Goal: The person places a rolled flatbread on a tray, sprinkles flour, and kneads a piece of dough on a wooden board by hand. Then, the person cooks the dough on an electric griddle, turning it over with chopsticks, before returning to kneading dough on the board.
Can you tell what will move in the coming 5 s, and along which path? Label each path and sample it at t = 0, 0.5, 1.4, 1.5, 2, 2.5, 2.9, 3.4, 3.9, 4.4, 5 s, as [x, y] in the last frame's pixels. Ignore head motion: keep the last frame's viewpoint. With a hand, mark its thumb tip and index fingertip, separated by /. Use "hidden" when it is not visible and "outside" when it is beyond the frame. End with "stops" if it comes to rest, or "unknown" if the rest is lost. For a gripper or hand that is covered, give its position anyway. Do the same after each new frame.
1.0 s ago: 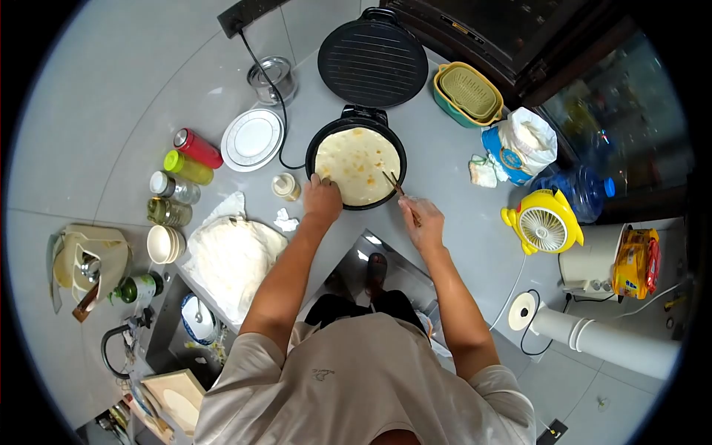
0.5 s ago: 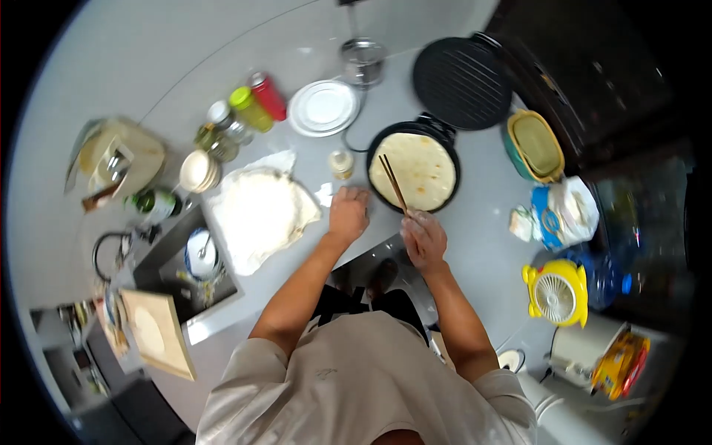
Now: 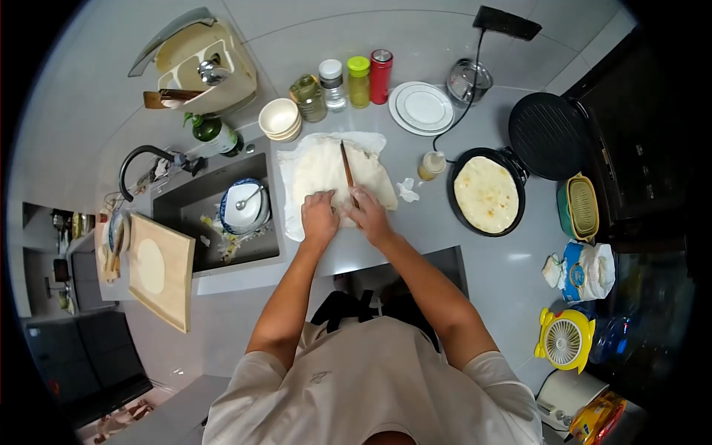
black electric griddle lid: [548, 136] [548, 136] [550, 135] [548, 134] [537, 150] [495, 188] [489, 192] stops
left hand: [332, 211]/[333, 192] [343, 192]/[349, 175] [561, 115]/[560, 103] [560, 112]/[559, 100] [551, 134]/[553, 127] [462, 197]/[479, 185] [423, 214]/[437, 196] [296, 236]/[296, 215] [187, 296]/[180, 283] [142, 326]/[136, 317] [109, 318]/[106, 310]
right hand: [345, 213]/[345, 204] [349, 219]/[349, 195] [588, 135]/[593, 130] [588, 129]/[591, 126] [565, 155]/[569, 152] [478, 230]/[481, 222] [457, 227]/[460, 215] [321, 229]/[313, 226] [196, 293]/[190, 293] [143, 320]/[140, 320] [109, 313]/[107, 312]

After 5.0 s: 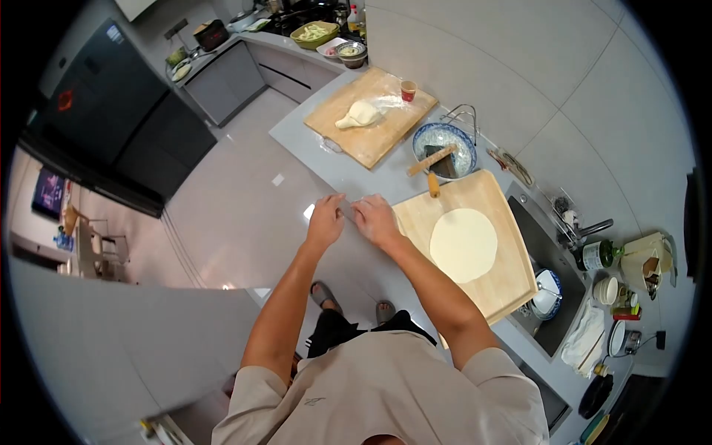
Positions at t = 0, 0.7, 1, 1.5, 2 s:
lump of dough: [360, 115] [363, 111] [360, 119] [361, 124] [339, 129]
left hand: [337, 210]/[343, 194] [348, 113]/[351, 109] [369, 98]/[369, 98] [378, 97]/[375, 100] [356, 102]/[360, 106]
right hand: [358, 212]/[353, 206] [365, 113]/[367, 109] [368, 99]/[372, 103] [380, 92]/[384, 101] [357, 104]/[362, 107]

